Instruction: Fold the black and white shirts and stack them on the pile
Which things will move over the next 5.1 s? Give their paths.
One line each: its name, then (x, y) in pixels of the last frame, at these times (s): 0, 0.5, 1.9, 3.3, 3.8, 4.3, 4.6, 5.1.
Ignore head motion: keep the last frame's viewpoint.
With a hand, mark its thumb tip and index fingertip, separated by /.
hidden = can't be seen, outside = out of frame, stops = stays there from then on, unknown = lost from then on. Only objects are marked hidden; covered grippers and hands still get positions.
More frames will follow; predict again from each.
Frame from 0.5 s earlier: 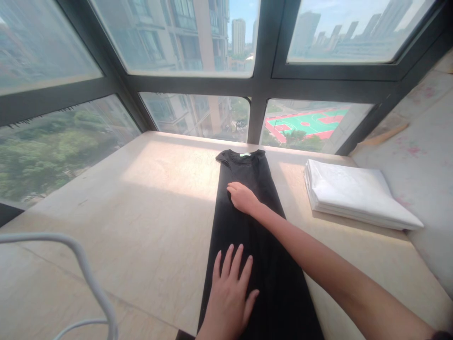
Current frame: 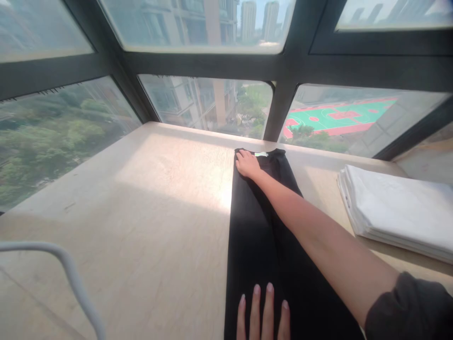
black sleeveless shirt: (273, 250) (273, 253) (298, 276) (289, 258) (287, 254) (307, 273) (313, 283) (313, 283)
right hand: (237, 161)/(236, 156) (241, 157)/(240, 153) outside/(327, 335) unknown

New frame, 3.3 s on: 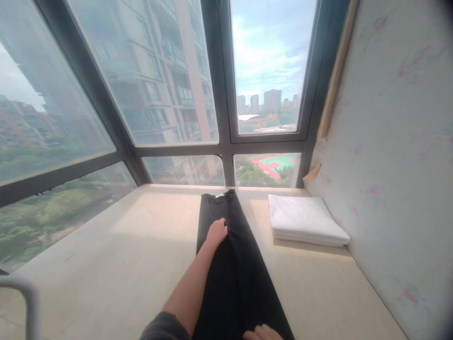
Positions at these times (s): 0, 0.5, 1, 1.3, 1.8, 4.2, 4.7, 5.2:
black sleeveless shirt: (232, 266) (231, 264) (231, 264) (233, 269) (233, 269) (235, 262) (234, 263) (236, 280)
left hand: (230, 228)/(226, 225) (229, 220)/(225, 219) (233, 230)/(233, 225) (240, 256)/(236, 241) (238, 234)/(234, 225) (236, 190)/(234, 189) (237, 193)/(236, 190) (221, 333)/(229, 313)

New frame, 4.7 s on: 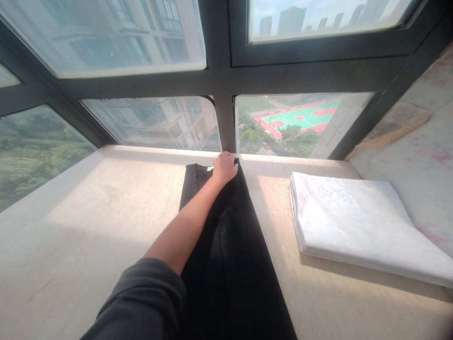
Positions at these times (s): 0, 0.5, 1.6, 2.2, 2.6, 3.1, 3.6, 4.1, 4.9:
black sleeveless shirt: (230, 255) (232, 286) (232, 286) (235, 311) (239, 336) (234, 260) (236, 266) (233, 283) (233, 265)
left hand: (237, 167)/(236, 161) outside unknown

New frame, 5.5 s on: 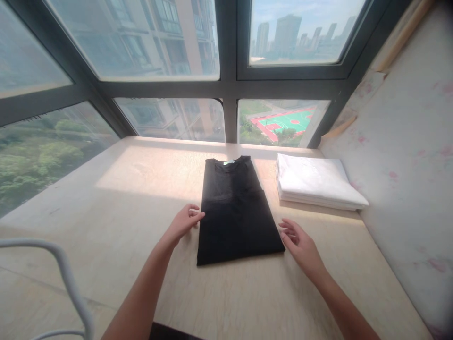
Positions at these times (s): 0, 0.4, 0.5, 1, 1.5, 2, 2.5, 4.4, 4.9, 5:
black sleeveless shirt: (236, 212) (236, 213) (236, 213) (237, 215) (233, 233) (234, 243) (236, 257) (251, 294) (251, 294) (252, 309)
left hand: (205, 212)/(200, 211) (205, 236)/(198, 231) (203, 244)/(196, 239) (201, 257)/(196, 246) (193, 283)/(190, 269) (196, 302)/(194, 288) (198, 243)/(191, 234) outside/(248, 327) outside unknown
right hand: (282, 234)/(280, 222) (287, 246)/(282, 235) (286, 247)/(281, 235) (281, 246)/(277, 232) (289, 266)/(284, 256) (289, 279)/(283, 260) (272, 226)/(269, 218) outside/(273, 314) outside outside

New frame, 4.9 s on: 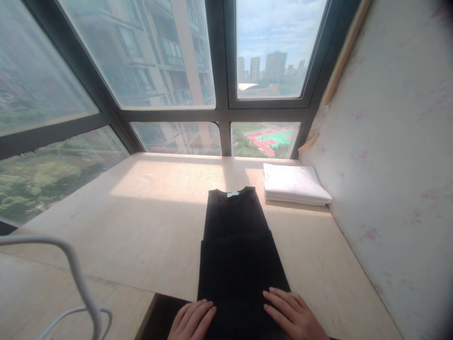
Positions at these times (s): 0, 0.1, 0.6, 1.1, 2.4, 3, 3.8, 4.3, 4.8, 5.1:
black sleeveless shirt: (238, 264) (238, 269) (233, 250) (234, 240) (242, 262) (258, 272) (276, 214) (289, 173) (292, 172) (295, 176)
right hand: (286, 316)/(265, 309) (293, 325)/(272, 321) (279, 226)/(278, 210) (255, 208)/(254, 199) (252, 237)/(250, 221) (296, 256)/(295, 249) (316, 205)/(314, 205) (311, 175)/(318, 174) (328, 180)/(324, 175) (330, 186)/(330, 178)

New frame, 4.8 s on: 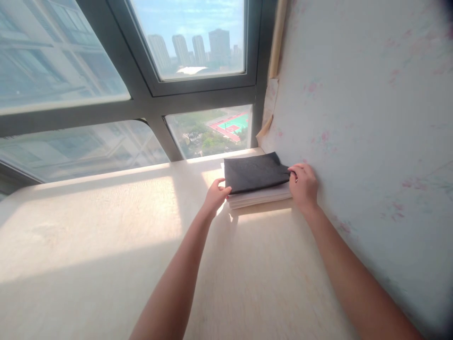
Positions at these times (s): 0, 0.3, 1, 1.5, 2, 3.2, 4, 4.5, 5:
left hand: (233, 189)/(229, 182) (236, 197)/(232, 189) (211, 255)/(214, 253) (220, 279)/(224, 282) (218, 274)/(221, 282) (218, 275)/(223, 280) (218, 276)/(223, 279) (218, 275)/(222, 278) (214, 273)/(217, 283)
right hand: (293, 176)/(289, 170) (297, 183)/(295, 173) (271, 241)/(266, 235) (225, 267)/(227, 278) (221, 269)/(223, 277) (222, 269)/(223, 278) (221, 271)/(222, 279) stops

